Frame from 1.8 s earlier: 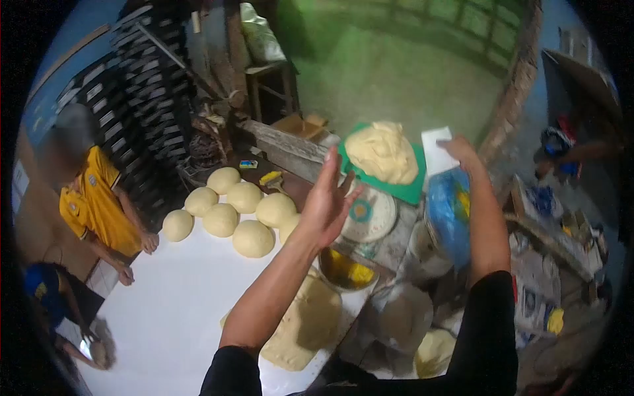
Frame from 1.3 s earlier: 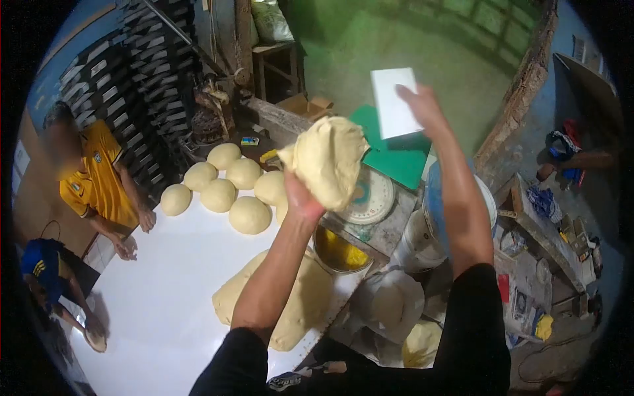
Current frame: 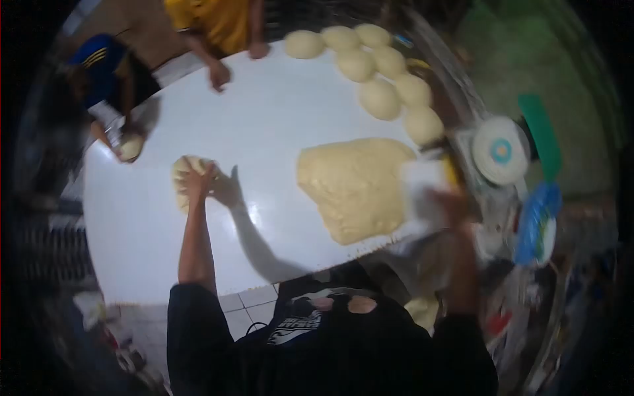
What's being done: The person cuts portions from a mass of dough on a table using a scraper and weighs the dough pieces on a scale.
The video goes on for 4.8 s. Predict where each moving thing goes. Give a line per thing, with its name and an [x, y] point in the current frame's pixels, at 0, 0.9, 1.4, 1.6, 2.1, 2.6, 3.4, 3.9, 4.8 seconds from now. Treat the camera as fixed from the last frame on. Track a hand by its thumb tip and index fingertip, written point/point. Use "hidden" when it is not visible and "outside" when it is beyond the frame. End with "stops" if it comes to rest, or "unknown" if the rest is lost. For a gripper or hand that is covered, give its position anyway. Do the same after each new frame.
white plastic dough scraper: [424, 195] [352, 214] [352, 214] [352, 214] [352, 214] [352, 214] [352, 214] [350, 214] [350, 147]
portion of pale dough: [191, 181] [216, 72] stops
left hand: [210, 165]/[185, 154] [346, 170]/[341, 145] [342, 175]/[336, 149] [343, 173]/[335, 147] [343, 172]/[336, 146] [342, 170]/[332, 146] [324, 189]/[324, 163] [332, 176]/[331, 154] [339, 152]/[337, 146]
right hand: [433, 204]/[431, 199] [435, 172]/[434, 174] [567, 168]/[545, 146] [544, 126]/[548, 126] [536, 111]/[539, 105] [525, 113]/[525, 97] [412, 213]/[419, 194] [366, 210]/[380, 195] [351, 150]/[355, 151]

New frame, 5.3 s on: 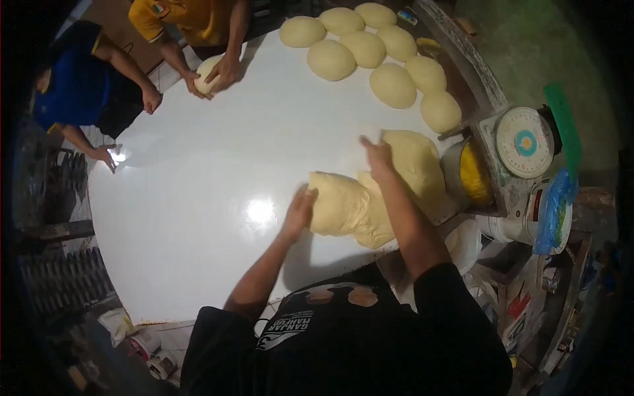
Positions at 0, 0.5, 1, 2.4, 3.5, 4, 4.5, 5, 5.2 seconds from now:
white plastic dough scraper: [371, 150] [336, 167] [343, 203] [335, 203] [458, 222] [446, 225] [421, 253] [604, 201] [605, 163]
portion of pale dough: [337, 203] [325, 201] [316, 217] [307, 223] [578, 125] [589, 133] stops
left hand: [309, 188]/[300, 177] [317, 195]/[308, 191] [318, 203]/[308, 183] [293, 236]/[276, 215] [583, 101]/[579, 108] [524, 99]/[518, 71] [401, 206]/[399, 175] [561, 146]/[568, 131] [570, 138]/[576, 125]
right hand: [362, 137]/[366, 143] [335, 176]/[341, 175] [340, 199]/[346, 196] [330, 212]/[337, 213] [472, 215]/[463, 213] [460, 219]/[452, 214] [427, 256]/[430, 246] [606, 198]/[606, 188] [608, 161]/[607, 154]

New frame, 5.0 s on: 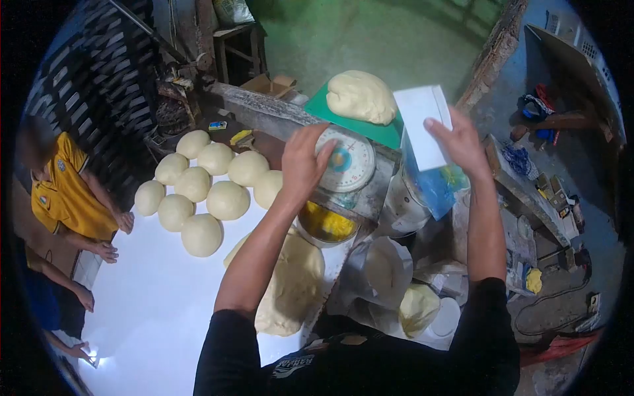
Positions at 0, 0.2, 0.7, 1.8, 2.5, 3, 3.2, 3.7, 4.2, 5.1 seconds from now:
white plastic dough scraper: [426, 127] [394, 98] [332, 99] [305, 324] [421, 98] [323, 103] [261, 195] [241, 283] [248, 287] [271, 307]
portion of pale dough: [361, 97] [361, 97] [361, 97] [361, 97] [361, 97] [271, 135] [175, 268] [98, 365] stops
portion of pale dough: hidden hidden hidden hidden hidden hidden hidden hidden [264, 329] [254, 349]
left hand: [333, 145]/[327, 127] [347, 122]/[342, 105] [298, 153]/[297, 143] [248, 324]/[240, 312] [309, 140]/[305, 120] [244, 136]/[273, 112] [162, 278]/[172, 254] [251, 295]/[225, 293] [246, 336]/[243, 334] [243, 358]/[230, 352]
right hand: [426, 121]/[424, 110] [397, 90]/[397, 83] [342, 106]/[347, 100] [305, 329]/[306, 316] [423, 92]/[425, 97] [324, 92]/[307, 84] [260, 190]/[251, 184] [247, 287]/[246, 279] [244, 287]/[249, 284] [264, 307]/[266, 302]

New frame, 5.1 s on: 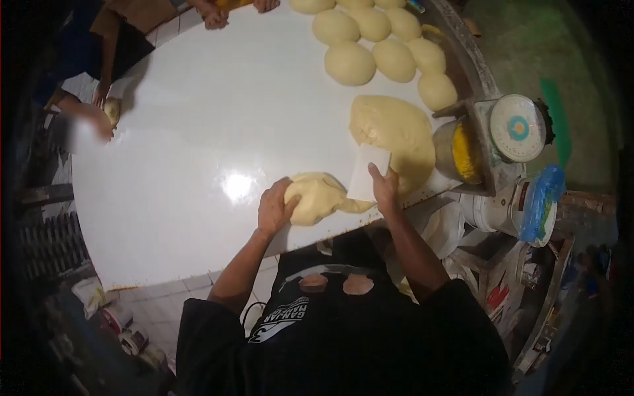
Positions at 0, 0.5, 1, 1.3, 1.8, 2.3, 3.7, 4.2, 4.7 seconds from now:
white plastic dough scraper: [369, 173] [364, 178] [451, 191] [456, 195] [417, 222] [399, 225] [441, 209] [363, 222] [412, 230]
portion of pale dough: [314, 198] [326, 177] [581, 117] [569, 118] [566, 114] stops
left hand: [299, 198]/[290, 182] [306, 155]/[324, 154] [586, 89]/[584, 100] [577, 109]/[564, 88] [341, 202]/[336, 196] [354, 209]/[358, 195] [501, 135]/[515, 104] [300, 231]/[300, 207] [351, 209]/[347, 194]
right hand: [367, 168]/[368, 166] [368, 167]/[359, 167] [457, 187]/[449, 185] [464, 191]/[453, 189] [424, 215]/[415, 213] [397, 221]/[395, 225] [445, 206]/[439, 201] [365, 218]/[366, 211] [412, 224]/[416, 219]

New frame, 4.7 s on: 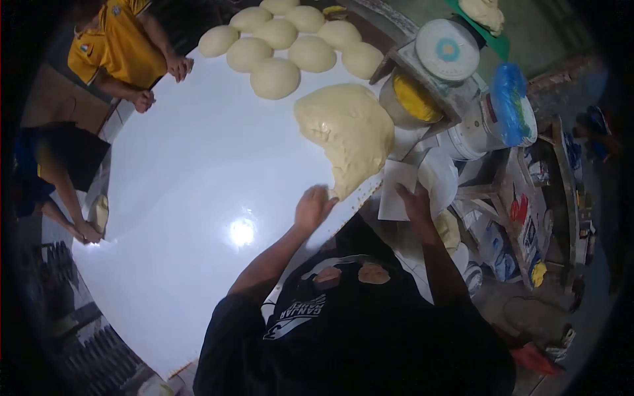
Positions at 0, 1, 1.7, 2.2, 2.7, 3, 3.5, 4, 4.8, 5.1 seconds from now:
white plastic dough scraper: [398, 190] [409, 149] [427, 157] [468, 133] [505, 37] outside [366, 148] [339, 93] [330, 111] [341, 107]
portion of pale dough: [481, 13] [481, 13] [481, 13] [481, 13] [481, 13] outside [191, 203] [152, 82] stops
portion of pale dough: hidden hidden hidden hidden hidden hidden hidden hidden [316, 143] [305, 155]
left hand: [336, 200]/[326, 189] [360, 99]/[359, 99] [441, 66]/[442, 51] [367, 146]/[361, 118] outside outside [177, 206]/[177, 208] [335, 101]/[323, 89] [315, 130]/[300, 125] [286, 155]/[276, 157]
right hand: [395, 184]/[397, 179] [412, 143]/[405, 142] [431, 149]/[422, 148] [473, 131]/[467, 123] [504, 31]/[502, 33] outside [364, 139]/[358, 134] [335, 92]/[340, 89] [326, 118]/[332, 116] [337, 102]/[339, 104]

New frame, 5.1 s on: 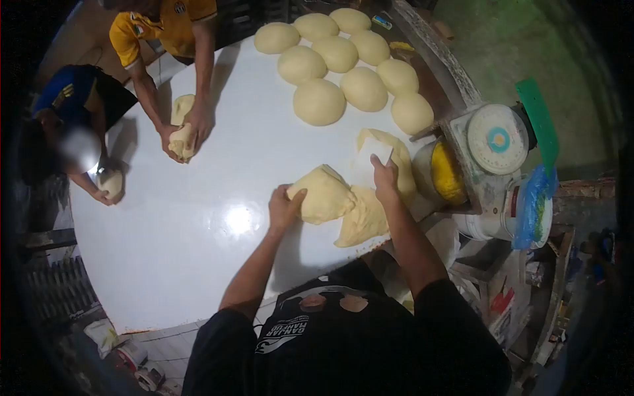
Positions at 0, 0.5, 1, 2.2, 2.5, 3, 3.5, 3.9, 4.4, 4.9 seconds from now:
white plastic dough scraper: [372, 160] [351, 182] [435, 207] [373, 263] [375, 255] [338, 225] [420, 223] [431, 231] [369, 259] [370, 249]
portion of pale dough: [321, 194] [318, 180] [554, 102] [551, 117] stops
small scrap of dough: hidden hidden hidden hidden hidden [324, 237] [575, 125] [576, 122] hidden hidden
left hand: [302, 192]/[292, 188] [301, 170]/[313, 167] [564, 84]/[555, 76] [310, 267]/[305, 247] [345, 246]/[345, 237] [321, 239]/[316, 226] [569, 117]/[569, 108] [505, 154]/[514, 127] [316, 282]/[314, 278] [343, 242]/[335, 238]
right hand: [371, 155]/[372, 156] [355, 173]/[354, 172] [441, 201]/[432, 197] [375, 259]/[370, 253] [374, 254]/[377, 252] [336, 233]/[343, 224] [424, 220]/[419, 213] [436, 226]/[431, 221] [371, 255]/[371, 245] [373, 243]/[374, 242]

